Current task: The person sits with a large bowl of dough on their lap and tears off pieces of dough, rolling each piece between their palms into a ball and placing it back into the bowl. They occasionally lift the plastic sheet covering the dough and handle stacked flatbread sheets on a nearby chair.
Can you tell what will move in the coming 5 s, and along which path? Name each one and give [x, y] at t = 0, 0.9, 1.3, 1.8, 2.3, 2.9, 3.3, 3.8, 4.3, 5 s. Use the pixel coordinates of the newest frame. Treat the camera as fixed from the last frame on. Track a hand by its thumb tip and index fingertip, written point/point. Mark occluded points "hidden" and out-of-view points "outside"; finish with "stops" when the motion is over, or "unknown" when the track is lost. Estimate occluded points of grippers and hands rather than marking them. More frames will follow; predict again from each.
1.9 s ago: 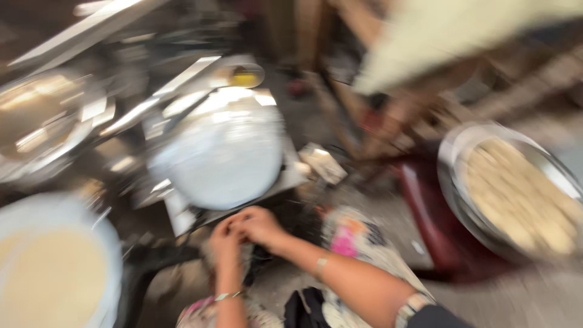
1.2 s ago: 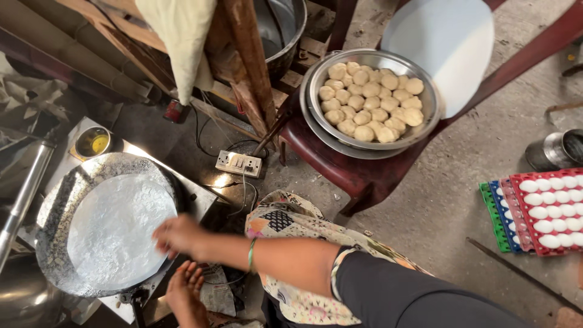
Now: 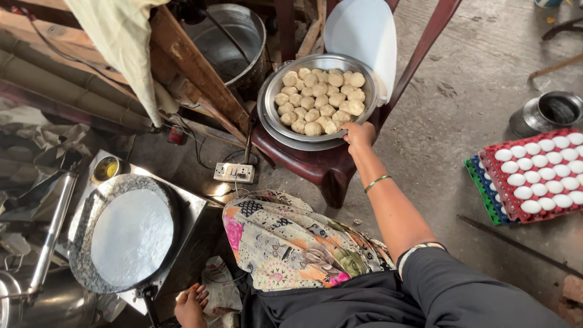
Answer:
steel bowl of dough balls: [321, 97] [333, 121] [334, 132] [248, 177] [142, 240] [119, 241] stops
left hand: [192, 279]/[197, 277] [192, 275]/[199, 272] [191, 271]/[197, 267] [185, 250]/[193, 239] [131, 296]/[135, 275] [148, 275]/[163, 261] [201, 255]/[203, 252] [277, 252]/[277, 249] [269, 241]/[269, 236] [240, 252]/[238, 253]
right hand: [343, 123]/[350, 125] [355, 159]/[358, 159] [360, 164]/[363, 163] [299, 191]/[299, 189] [180, 229]/[180, 229] [163, 227]/[162, 226] [174, 223]/[176, 223] [215, 253]/[217, 256] [202, 281]/[210, 283] [184, 259]/[188, 253]

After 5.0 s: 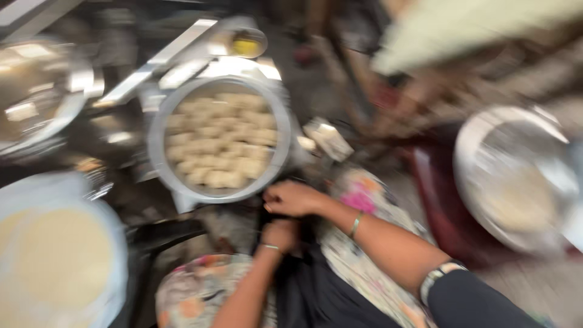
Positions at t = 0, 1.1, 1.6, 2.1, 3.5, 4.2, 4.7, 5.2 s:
clear plastic sheet: [512, 159] [533, 165] [552, 165] stops
large mass of dough: [519, 199] [519, 199] [519, 199] [530, 198] outside outside outside outside
hand-sized lump of dough: hidden hidden hidden hidden outside [448, 216] [451, 226] [449, 219]
left hand: [298, 230]/[293, 227] [327, 188]/[330, 184] [452, 204]/[429, 188] [446, 203]/[443, 193] [456, 209]/[445, 200] [443, 191]/[450, 194] [470, 227]/[466, 199] [468, 220]/[461, 187]
right hand: [267, 211]/[268, 202] outside [462, 209]/[450, 195] [465, 209]/[457, 194] outside [525, 221]/[517, 186] [497, 224]/[463, 197] [519, 192]/[525, 176]

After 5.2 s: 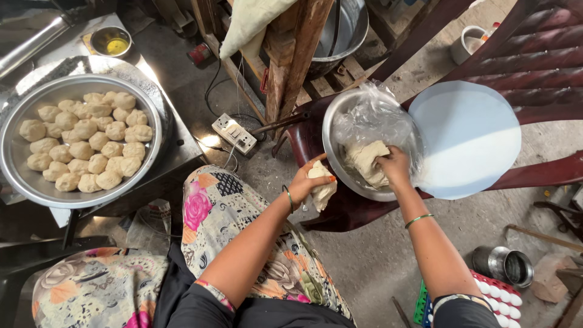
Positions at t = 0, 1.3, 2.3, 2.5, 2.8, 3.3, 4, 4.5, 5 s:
large mass of dough: [369, 161] [347, 178] hidden hidden hidden hidden hidden hidden hidden
hand-sized lump of dough: [321, 184] [303, 169] [121, 135] [134, 147] [85, 139] [105, 158] [87, 148] [61, 154] [87, 154]
left hand: [331, 181]/[329, 156] [311, 153]/[302, 150] [30, 160]/[36, 146] [65, 152]/[75, 143] [81, 154]/[94, 142] [87, 146]/[95, 144] [52, 152]/[75, 126] [51, 157]/[71, 126] [28, 150]/[51, 118]
right hand: [372, 153]/[374, 138] [346, 144]/[341, 155] [108, 99]/[99, 106] [131, 107]/[126, 118] [73, 127]/[74, 114] [94, 40]/[111, 46] [78, 2]/[80, 4] [49, 152]/[32, 142] [74, 128]/[73, 123]

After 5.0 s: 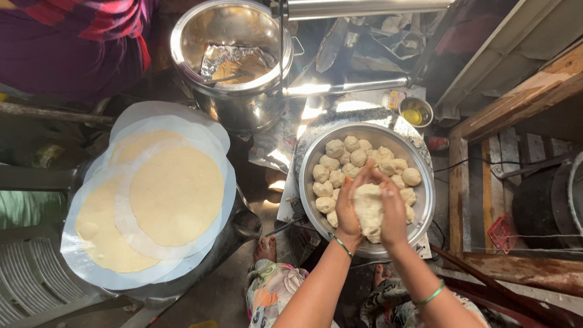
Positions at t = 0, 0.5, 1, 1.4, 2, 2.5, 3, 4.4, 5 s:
hand-sized lump of dough: [368, 210] [384, 192] [348, 197] [347, 203] [338, 201] [369, 200] [367, 211] [362, 204] [355, 217]
left hand: [340, 177]/[367, 163] [342, 175]/[370, 162] [335, 177]/[347, 176] [319, 179]/[353, 171] [329, 186]/[334, 182] [384, 201]/[372, 167] [377, 230]/[376, 175] [374, 217]/[362, 204] [373, 213]/[352, 215]
right hand: [383, 187]/[374, 175] [389, 174]/[381, 173] [380, 180]/[370, 175] [339, 207]/[349, 191] [380, 194]/[364, 195] [381, 186]/[364, 190] [370, 187]/[371, 196] [377, 189]/[371, 182] [373, 224]/[371, 210]

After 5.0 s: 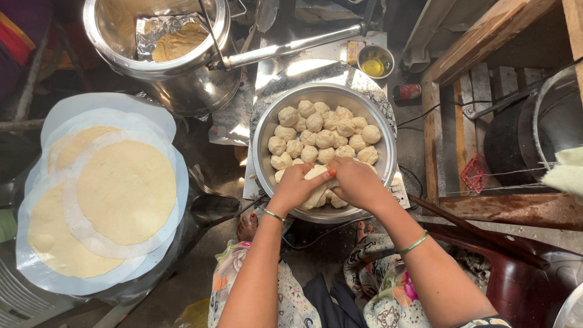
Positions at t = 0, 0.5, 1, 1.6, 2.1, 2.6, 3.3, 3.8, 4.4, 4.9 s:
hand-sized lump of dough: [318, 182] [337, 182] [328, 181] [332, 174] [292, 168] [291, 168] [294, 170] [313, 165] [310, 169] [289, 169]
small dough ball: hidden hidden hidden hidden [396, 150] [371, 144] [382, 156] [346, 153] [336, 156] [388, 141]
left hand: [333, 176]/[316, 180] [328, 180]/[322, 171] [342, 197]/[335, 150] [327, 175]/[326, 169] [276, 149]/[292, 142] [281, 146]/[287, 144] [292, 148]/[294, 146] [330, 164]/[314, 150] [320, 162]/[317, 155] [283, 153]/[281, 147]
right hand: [336, 187]/[333, 173] [357, 193]/[364, 203] [341, 172]/[338, 181] [346, 169]/[350, 186] [403, 112]/[394, 125] [377, 128]/[368, 130] [388, 117]/[385, 142] [345, 146]/[339, 138] [325, 158]/[329, 151] [383, 124]/[388, 123]

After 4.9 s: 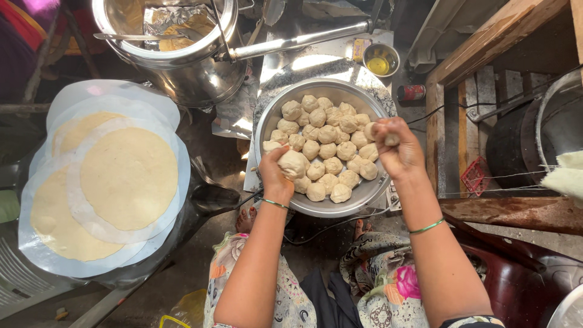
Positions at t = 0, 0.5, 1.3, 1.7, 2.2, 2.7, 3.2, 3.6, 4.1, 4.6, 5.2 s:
hand-sized lump of dough: [291, 163] [294, 164] [292, 164] [291, 164] [304, 160] [325, 157] [337, 166] [328, 160] [333, 174] [428, 157] [338, 166]
small dough ball: [390, 138] [383, 149] [382, 144] [369, 160] [361, 186] [361, 186] [361, 186] [361, 186] [361, 186] [361, 186] hidden
small torn piece of dough: hidden hidden hidden hidden hidden hidden hidden hidden hidden [248, 142] [322, 163]
left hand: [284, 147]/[284, 141] [281, 138]/[285, 141] [268, 139]/[284, 143] [273, 141]/[281, 143] [285, 137]/[295, 137] [326, 175]/[328, 128] [323, 172]/[329, 158] [322, 170]/[320, 158] [326, 176]/[333, 166] [262, 136]/[260, 130] [342, 164]/[336, 146]
right hand: [386, 121]/[391, 121] [394, 112]/[390, 137] [376, 129]/[380, 132] [351, 157]/[354, 165] [354, 154]/[351, 161] [335, 158]/[334, 144] [335, 172]/[339, 162] [334, 185]/[329, 141] [342, 181]/[343, 179] [437, 145]/[411, 160] [336, 150]/[331, 144]

